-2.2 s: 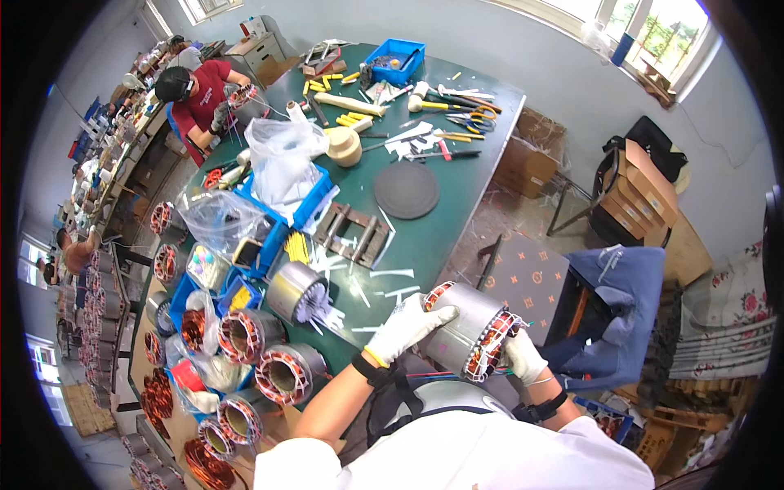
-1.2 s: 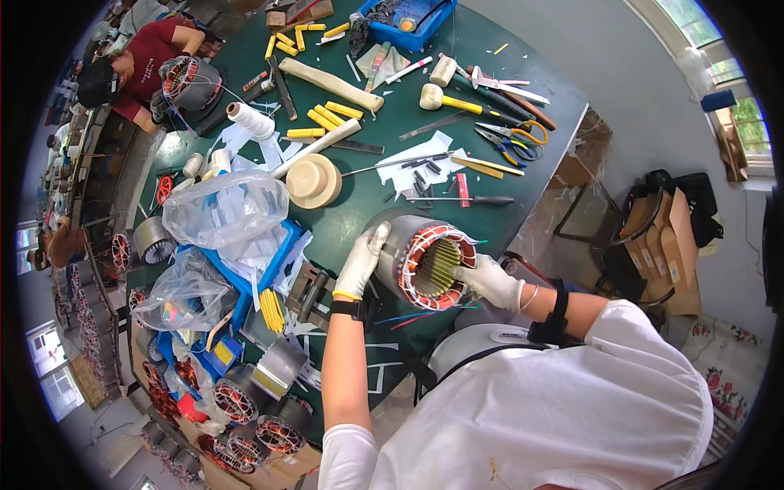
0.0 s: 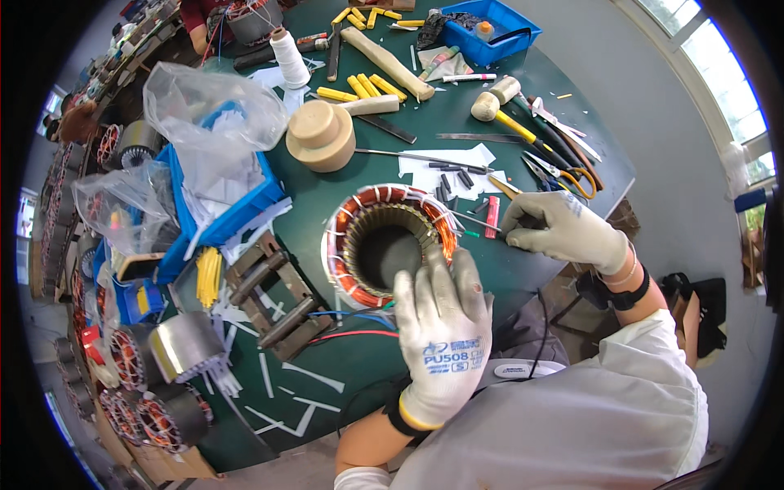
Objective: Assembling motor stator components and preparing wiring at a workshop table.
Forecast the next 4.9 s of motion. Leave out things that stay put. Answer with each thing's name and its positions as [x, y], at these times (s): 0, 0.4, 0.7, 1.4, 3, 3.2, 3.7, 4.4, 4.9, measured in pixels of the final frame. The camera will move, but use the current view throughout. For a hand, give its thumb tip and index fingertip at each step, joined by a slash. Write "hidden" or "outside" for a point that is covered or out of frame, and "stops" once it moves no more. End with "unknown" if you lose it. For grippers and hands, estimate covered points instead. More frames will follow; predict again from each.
wound motor stator with colored leads: [390, 245] [400, 247] [404, 249] [395, 247] [384, 244] [383, 234] [376, 245] [395, 255] [386, 260]
left hand: [480, 296]/[457, 251] [429, 287]/[439, 262] [434, 288]/[417, 251] [428, 283]/[410, 260] [400, 313]/[342, 260] [405, 292]/[360, 254] [457, 310]/[413, 265] [468, 318]/[451, 275] [94, 297]/[38, 283]
right hand: [515, 240]/[512, 237] [534, 305]/[523, 297] [495, 276]/[490, 270] [486, 276]/[483, 270] [499, 288]/[491, 279] [506, 226]/[501, 216] [521, 225]/[507, 215] [280, 38]/[275, 19] outside

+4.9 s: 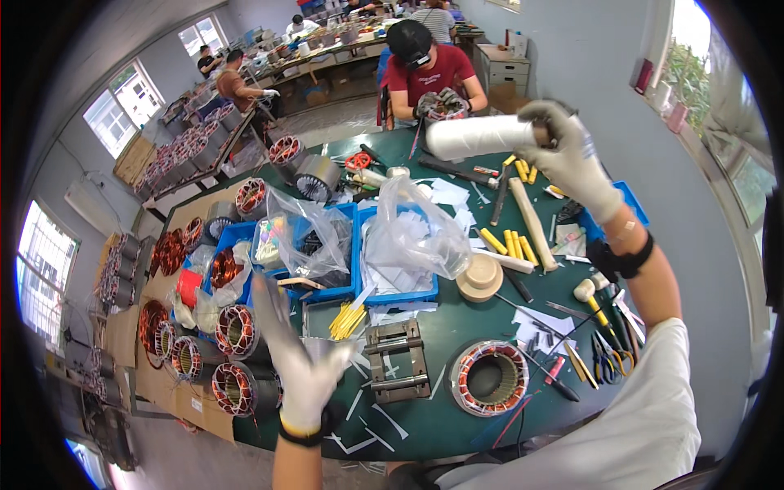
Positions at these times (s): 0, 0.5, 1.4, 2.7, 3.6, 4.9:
spool of white binding cord: [484, 136] [600, 11] [517, 217] [527, 209] stops
length of white binding cord: hidden [422, 52] [334, 371] hidden [476, 417] [523, 339]
yellow-handled scissors: [620, 355] [620, 355] [620, 355] [620, 355] [614, 347] [551, 402]
left hand: [359, 342]/[258, 279] [225, 192]/[288, 196] [168, 450]/[187, 461] [217, 450]/[227, 405] [439, 392]/[432, 391] [491, 343]/[475, 353]
right hand: [523, 149]/[522, 115] [629, 44]/[629, 14] [520, 195]/[525, 187] [529, 171]/[511, 159] [614, 366]/[617, 353] [589, 380]/[517, 434]

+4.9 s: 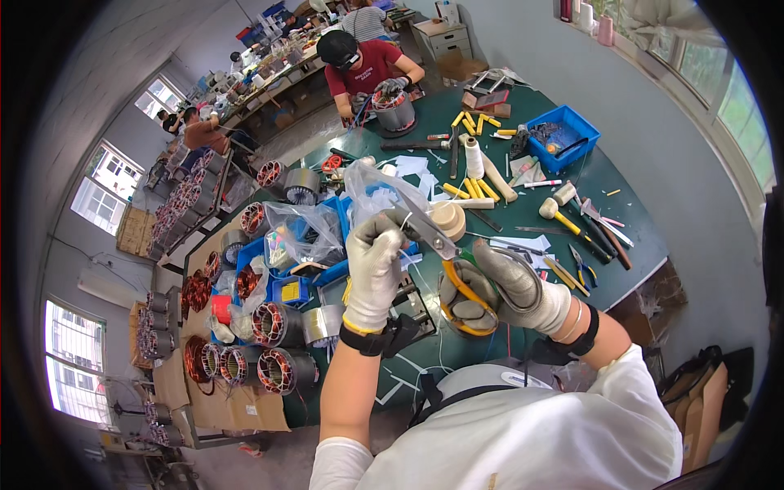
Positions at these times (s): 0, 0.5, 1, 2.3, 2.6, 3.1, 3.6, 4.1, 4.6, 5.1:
length of white binding cord: [423, 228] hidden hidden hidden [559, 320] [525, 371] [524, 370] [563, 359] [522, 386] [531, 387]
yellow-handled scissors: [451, 261] [635, 201] [607, 252] [594, 250] stops
black-handled screwdriver: [547, 296] [547, 296] [547, 296] [565, 278] [547, 275] stops
green table mat: [514, 220] [514, 220] [514, 220] [514, 220] [514, 220] [576, 314] [565, 292] [524, 307] stops
left hand: [396, 232]/[398, 247] [187, 256]/[195, 232] [136, 397]/[111, 381] [553, 359]/[557, 347] [561, 337]/[551, 317] [561, 313]/[558, 311] [560, 307]/[556, 303] [562, 363]/[561, 352] [507, 394]/[511, 386] [517, 392]/[521, 383]
right hand: [477, 240]/[447, 298] [623, 210]/[636, 209] [605, 266]/[615, 254] [573, 289]/[578, 280] [583, 284]/[587, 275] [615, 272]/[623, 262] [559, 325]/[565, 304] [573, 358]/[573, 354] [522, 390]/[513, 379] [547, 383]/[542, 378]

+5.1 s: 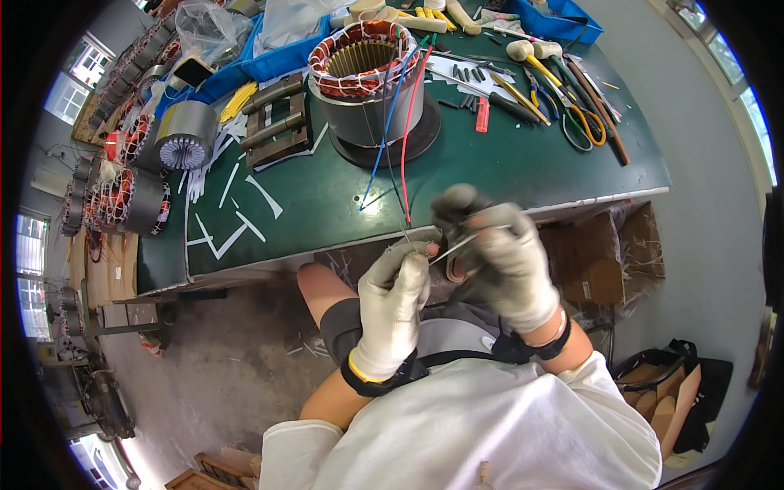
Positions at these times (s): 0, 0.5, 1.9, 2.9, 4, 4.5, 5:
length of white binding cord: [451, 249] [433, 246] [432, 270] [421, 257] [448, 277] [367, 303] [496, 275]
left hand: [416, 255]/[432, 248] [423, 275]/[423, 261] [411, 275]/[418, 266] [211, 281]/[214, 292] [355, 316]/[356, 313] [345, 321]/[343, 297] unknown
right hand: [490, 237]/[478, 223] [440, 256]/[433, 245] [456, 295]/[438, 272] [715, 190]/[713, 187] [547, 244]/[548, 224] [400, 301]/[394, 300] [529, 262]/[524, 265]

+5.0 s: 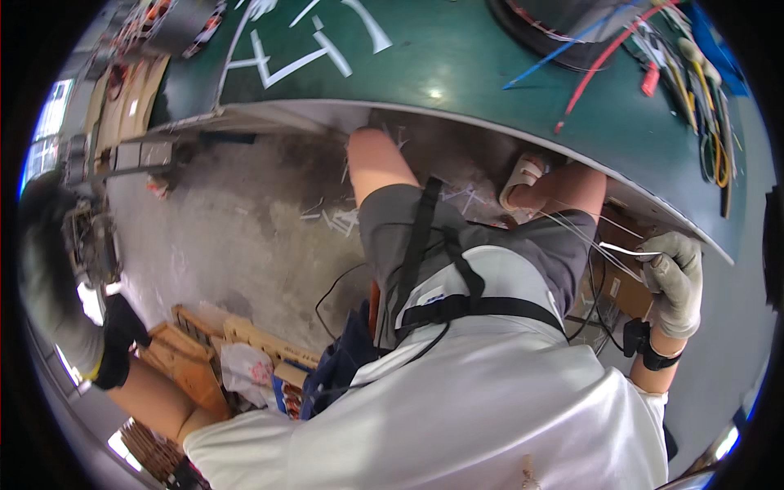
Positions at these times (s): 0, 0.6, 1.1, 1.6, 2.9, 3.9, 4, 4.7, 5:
length of white binding cord: [616, 249] [559, 240] [585, 202] [578, 177] [574, 197] [544, 183] [538, 179] [657, 173] [604, 148]
red lighter: [650, 80] [650, 80] [650, 80] [650, 80] [650, 80] [656, 86] [646, 84] [648, 114] [649, 128]
right hand: [660, 260]/[643, 255] [583, 253]/[574, 235] [615, 208]/[598, 198] [600, 197]/[598, 185] [588, 230]/[584, 212] [632, 69]/[642, 76] [638, 63]/[652, 72] [662, 86]/[656, 81] [619, 115]/[629, 128]

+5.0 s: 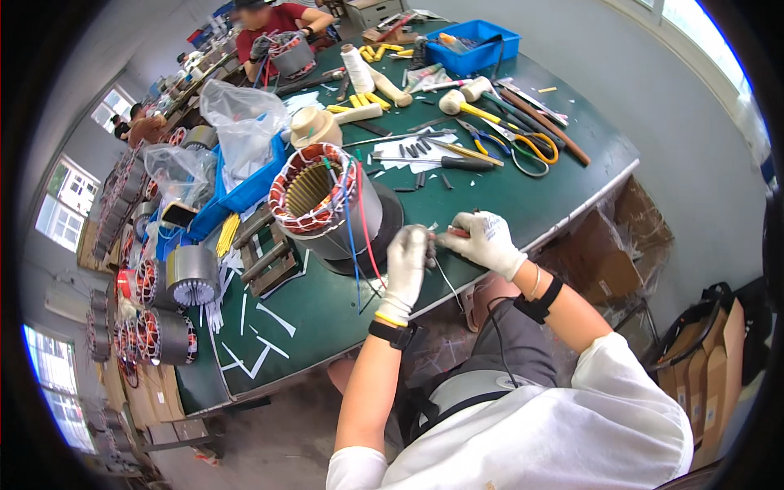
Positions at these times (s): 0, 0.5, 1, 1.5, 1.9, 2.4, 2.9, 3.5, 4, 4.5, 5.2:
length of white binding cord: [446, 277] [441, 270] [442, 273] [442, 272] [449, 287] [448, 288] [450, 288] [442, 278] [432, 296] [427, 314] hidden
red lighter: [457, 232] [455, 236] [456, 237] [455, 236] [456, 239] [453, 238] [454, 238] [477, 199] [477, 199] [477, 199] hidden
left hand: [420, 227]/[430, 237] [417, 228]/[421, 249] [417, 230]/[423, 249] [422, 233]/[429, 251] [433, 239]/[433, 244] [433, 244]/[433, 249] [433, 244]/[433, 248] [412, 251]/[421, 269] [421, 297]/[421, 299] [413, 315]/[419, 313] [438, 338]/[419, 275]
right hand: [441, 240]/[459, 233] [444, 243]/[453, 236] [447, 244]/[455, 235] [447, 242]/[458, 236] [451, 245]/[459, 235] [447, 246]/[457, 238] [448, 246]/[458, 237] [466, 248]/[462, 231] [439, 294]/[432, 286] [442, 307]/[432, 302] [489, 204]/[475, 179]

